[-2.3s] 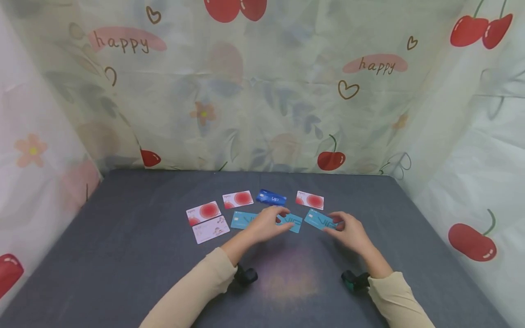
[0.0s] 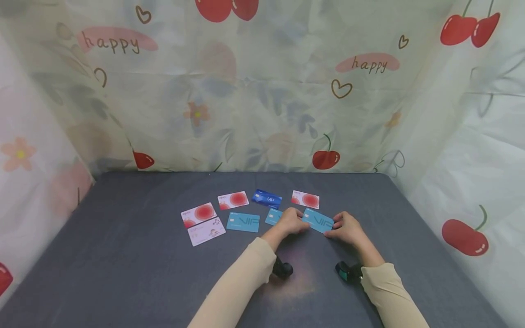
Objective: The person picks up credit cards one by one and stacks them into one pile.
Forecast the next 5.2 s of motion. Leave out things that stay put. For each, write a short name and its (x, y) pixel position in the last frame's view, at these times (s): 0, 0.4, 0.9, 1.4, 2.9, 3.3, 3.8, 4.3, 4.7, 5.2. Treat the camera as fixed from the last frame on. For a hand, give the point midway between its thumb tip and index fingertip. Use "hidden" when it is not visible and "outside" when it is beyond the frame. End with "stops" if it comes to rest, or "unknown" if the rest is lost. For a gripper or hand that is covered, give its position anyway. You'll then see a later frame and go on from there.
teal VIP card: (317, 221) (319, 219) (316, 217) (309, 216) (290, 220) (284, 224) (278, 226) (272, 229) (268, 231) (263, 233)
left hand: (305, 219) (306, 215) (302, 211) (297, 209) (276, 217) (270, 219) (264, 222) (258, 225) (255, 227) (249, 229)
right hand: (327, 225) (329, 223) (326, 219) (321, 217) (302, 219) (297, 222) (291, 225) (285, 227) (281, 229) (276, 231)

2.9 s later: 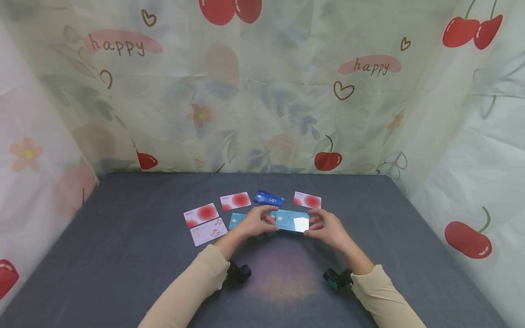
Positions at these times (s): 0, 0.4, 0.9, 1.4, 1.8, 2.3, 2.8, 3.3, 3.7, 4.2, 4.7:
teal VIP card: (292, 220) (286, 224) (280, 226) (274, 229) (270, 232) (265, 233) (260, 235) (257, 239) (255, 241) (254, 245) (254, 247)
left hand: (278, 217) (272, 220) (265, 223) (260, 226) (256, 227) (251, 230) (247, 232) (244, 235) (242, 237) (241, 242) (241, 245)
right hand: (304, 220) (299, 223) (293, 225) (287, 228) (283, 230) (278, 231) (275, 234) (271, 236) (269, 238) (268, 242) (268, 243)

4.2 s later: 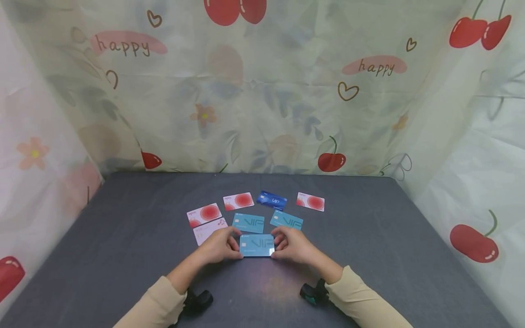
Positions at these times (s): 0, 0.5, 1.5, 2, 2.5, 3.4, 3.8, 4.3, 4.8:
left hand: (244, 242) (244, 245) (244, 245) (244, 245) (243, 240) (256, 227) (265, 221) (272, 216) (275, 216)
right hand: (271, 242) (271, 244) (271, 245) (271, 245) (274, 240) (287, 230) (294, 227) (300, 225) (299, 224)

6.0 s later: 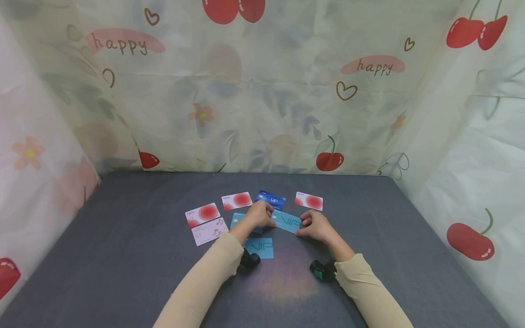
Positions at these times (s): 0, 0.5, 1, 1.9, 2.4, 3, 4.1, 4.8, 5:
teal VIP card: (285, 221) (286, 221) (285, 219) (285, 216) (282, 218) (279, 220) (270, 226) (263, 228) (261, 229)
left hand: (275, 216) (275, 215) (275, 213) (273, 210) (271, 211) (266, 215) (257, 221) (250, 224) (248, 224)
right hand: (298, 223) (298, 223) (297, 221) (297, 218) (295, 219) (292, 219) (283, 224) (277, 226) (275, 227)

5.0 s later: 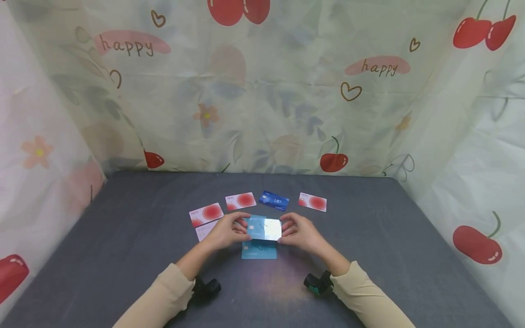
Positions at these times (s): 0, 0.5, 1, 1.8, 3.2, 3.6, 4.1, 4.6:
teal VIP card: (264, 229) (260, 232) (258, 236) (258, 243) (258, 248) stops
left hand: (251, 225) (248, 228) (246, 232) (246, 239) (246, 245) stops
right hand: (279, 228) (275, 230) (273, 234) (272, 240) (272, 245) stops

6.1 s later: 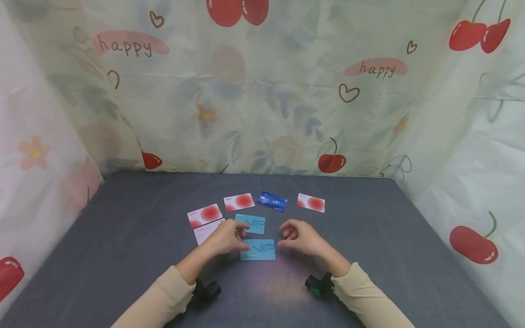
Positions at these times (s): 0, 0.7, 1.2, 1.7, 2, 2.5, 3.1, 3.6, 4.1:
left hand: (251, 235) (268, 219) (279, 209) (287, 202) (290, 202) (293, 204) stops
right hand: (279, 234) (298, 219) (312, 211) (321, 205) (320, 202) (318, 202) stops

